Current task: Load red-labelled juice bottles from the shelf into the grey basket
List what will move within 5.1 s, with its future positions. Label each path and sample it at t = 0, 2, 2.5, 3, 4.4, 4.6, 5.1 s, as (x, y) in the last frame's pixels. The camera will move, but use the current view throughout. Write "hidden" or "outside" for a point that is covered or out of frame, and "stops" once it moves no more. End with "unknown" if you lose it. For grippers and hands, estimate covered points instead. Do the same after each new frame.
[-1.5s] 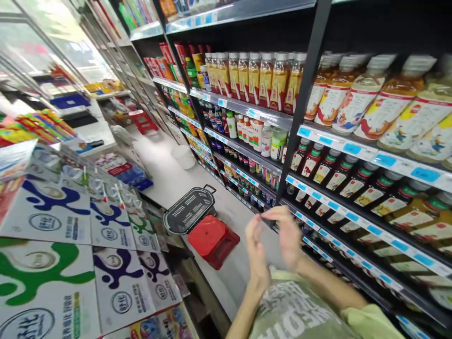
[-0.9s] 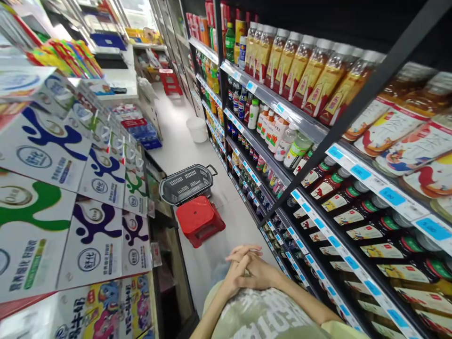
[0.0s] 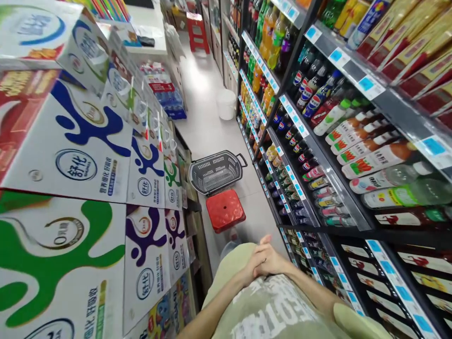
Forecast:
red plastic stool: (225, 210) (225, 210) (225, 210) (225, 209) (238, 247) (240, 238) (244, 230)

